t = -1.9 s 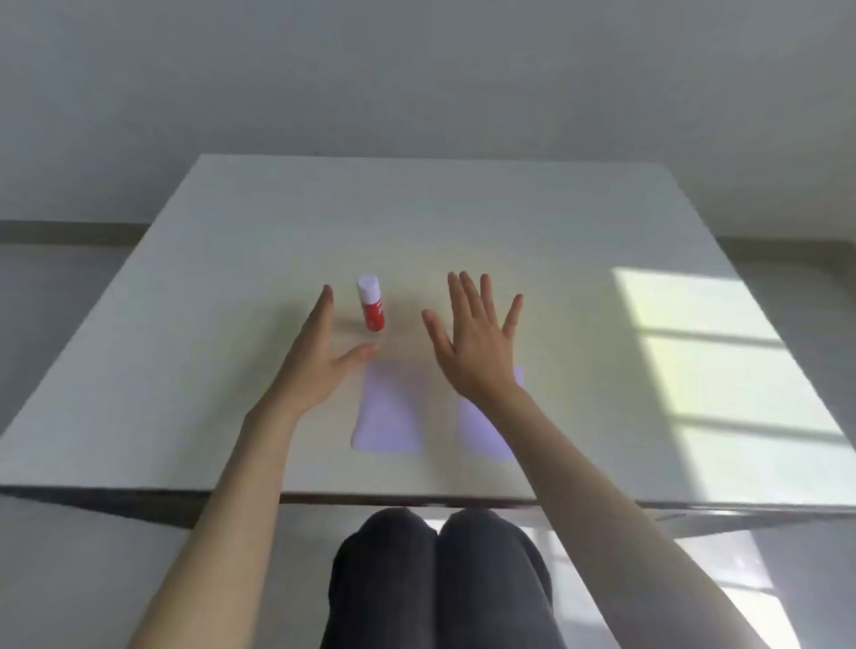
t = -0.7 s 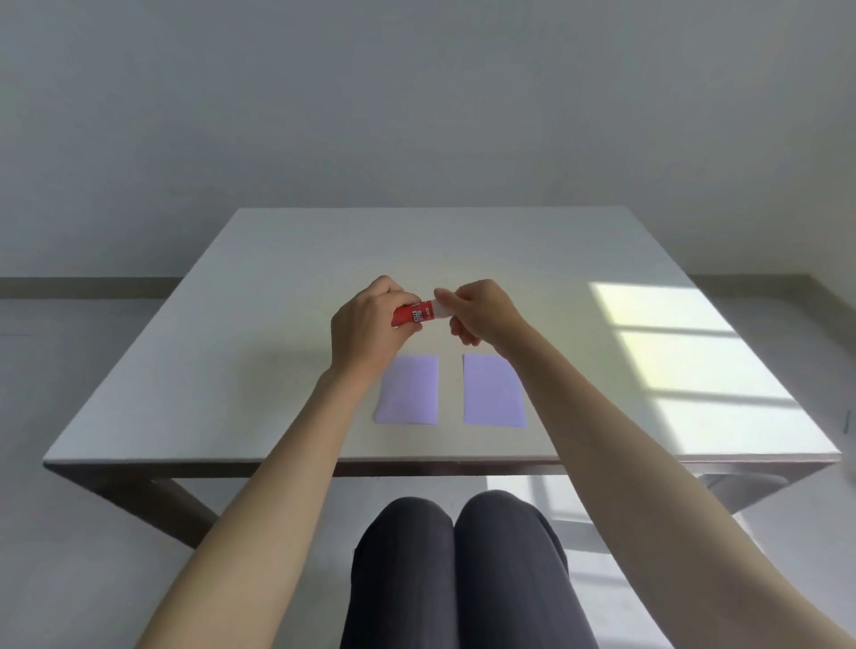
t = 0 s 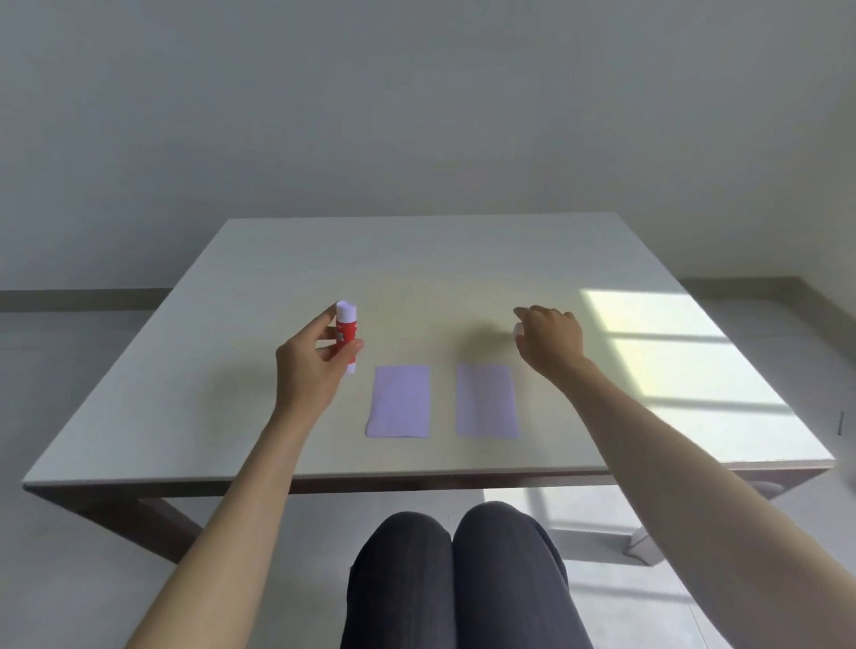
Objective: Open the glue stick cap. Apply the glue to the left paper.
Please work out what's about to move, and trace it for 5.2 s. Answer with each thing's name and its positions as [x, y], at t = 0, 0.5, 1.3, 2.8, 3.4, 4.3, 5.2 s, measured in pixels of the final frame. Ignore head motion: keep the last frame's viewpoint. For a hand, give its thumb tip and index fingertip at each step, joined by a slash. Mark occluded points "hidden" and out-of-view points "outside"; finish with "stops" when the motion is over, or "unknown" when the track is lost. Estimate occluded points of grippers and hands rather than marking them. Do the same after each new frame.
red glue stick: [348, 336] [398, 321] [412, 330] [407, 364] [414, 383] [437, 407] [424, 367]
left hand: [356, 341]/[350, 313] [408, 311]/[396, 315] [418, 324]/[416, 313] [386, 417]/[352, 344] [386, 421]/[358, 350] [386, 426]/[384, 372] [382, 427]/[383, 373]
right hand: [531, 330]/[522, 324] [420, 337]/[415, 333] [439, 344]/[424, 350] [393, 349]/[389, 369] [403, 370]/[396, 387] [423, 391]/[422, 411] [416, 350]/[413, 369]

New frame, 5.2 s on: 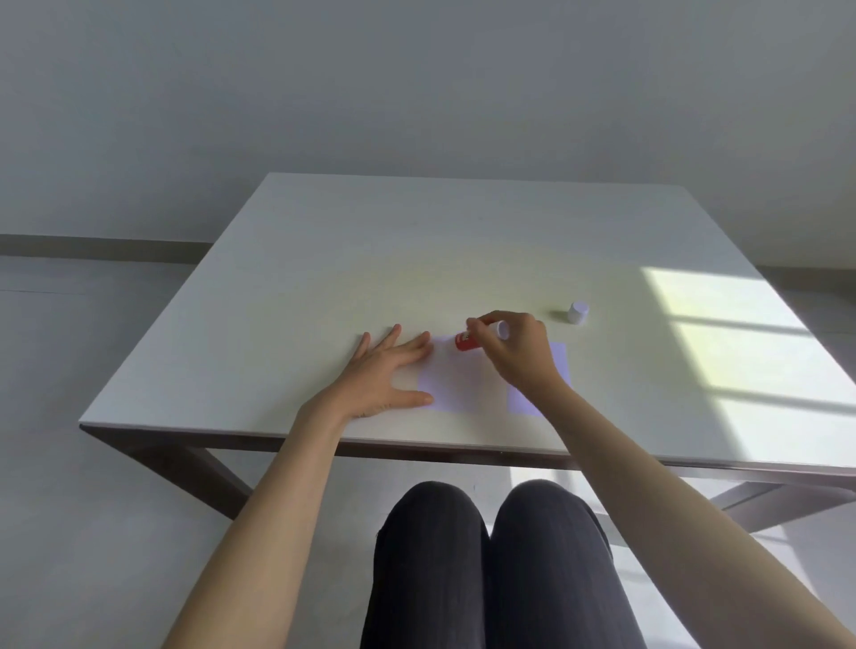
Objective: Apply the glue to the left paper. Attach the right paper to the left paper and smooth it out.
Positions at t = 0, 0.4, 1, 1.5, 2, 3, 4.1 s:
red glue stick: [479, 337] [491, 342] [486, 362] [419, 302] [402, 291] stops
lavender paper sheet: [452, 373] [452, 373] [452, 373] [452, 373] [450, 373] [513, 324] [537, 370]
left hand: [430, 396]/[431, 341] [431, 393]/[429, 329] [423, 367]/[424, 317] [422, 291]/[415, 287] [405, 274]/[394, 277] [485, 343]/[486, 347] [514, 368]/[506, 370]
right hand: [471, 319]/[466, 338] [504, 332]/[491, 342] [496, 357]/[474, 363] [450, 383]/[448, 363] [418, 462]/[446, 414] [544, 365]/[543, 370] [567, 391]/[574, 404]

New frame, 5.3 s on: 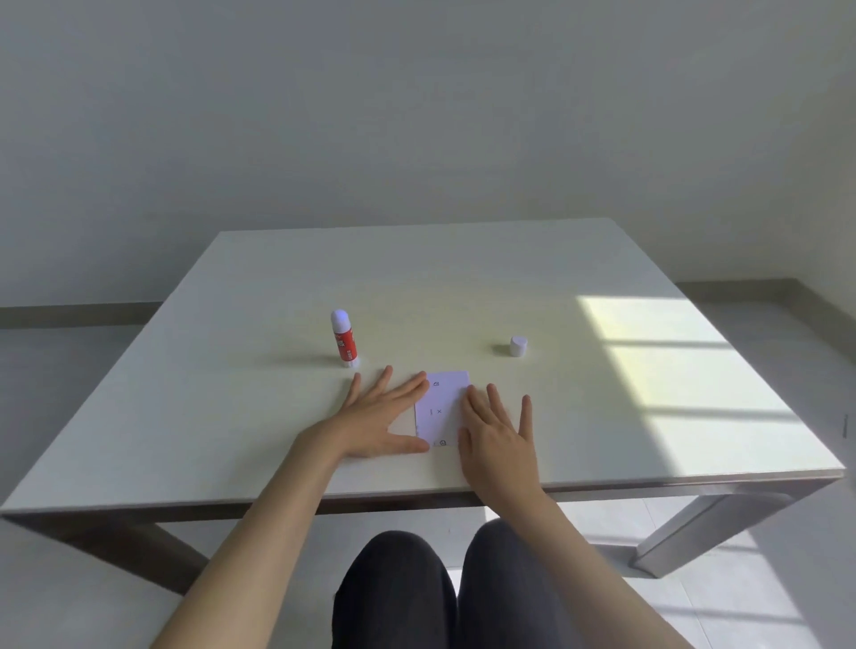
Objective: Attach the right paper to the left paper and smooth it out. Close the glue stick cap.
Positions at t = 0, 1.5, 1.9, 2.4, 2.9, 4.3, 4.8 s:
red glue stick: [345, 340] [345, 340] [345, 340] [345, 340] [344, 340] [416, 361] [373, 365]
white glue stick cap: [518, 347] [518, 347] [518, 347] [518, 347] [518, 347] [518, 347] [486, 350]
left hand: [427, 442]/[426, 376] [430, 434]/[421, 368] [429, 434]/[420, 369] [424, 432]/[419, 369] [358, 342]/[346, 336] [432, 350]/[418, 362] [392, 367]/[382, 352]
right hand: [465, 422]/[466, 383] [440, 405]/[448, 363] [445, 428]/[456, 372] [449, 442]/[460, 384] [450, 441]/[471, 372] [448, 394]/[450, 402] [514, 357]/[516, 330]

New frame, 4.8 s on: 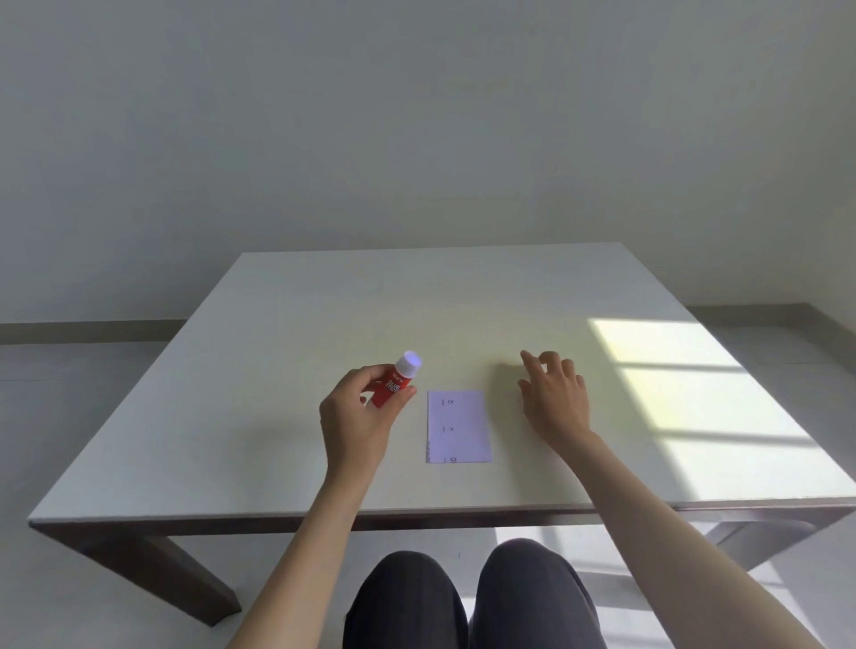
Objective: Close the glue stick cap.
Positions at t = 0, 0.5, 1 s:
red glue stick: [392, 383] [414, 391] [416, 405]
white glue stick cap: [500, 370] [460, 374] [449, 394]
left hand: [410, 385]/[401, 370] [430, 400]/[422, 379] [435, 414]/[425, 391]
right hand: [527, 377]/[529, 350] [462, 378]/[460, 358] [452, 387]/[452, 384]

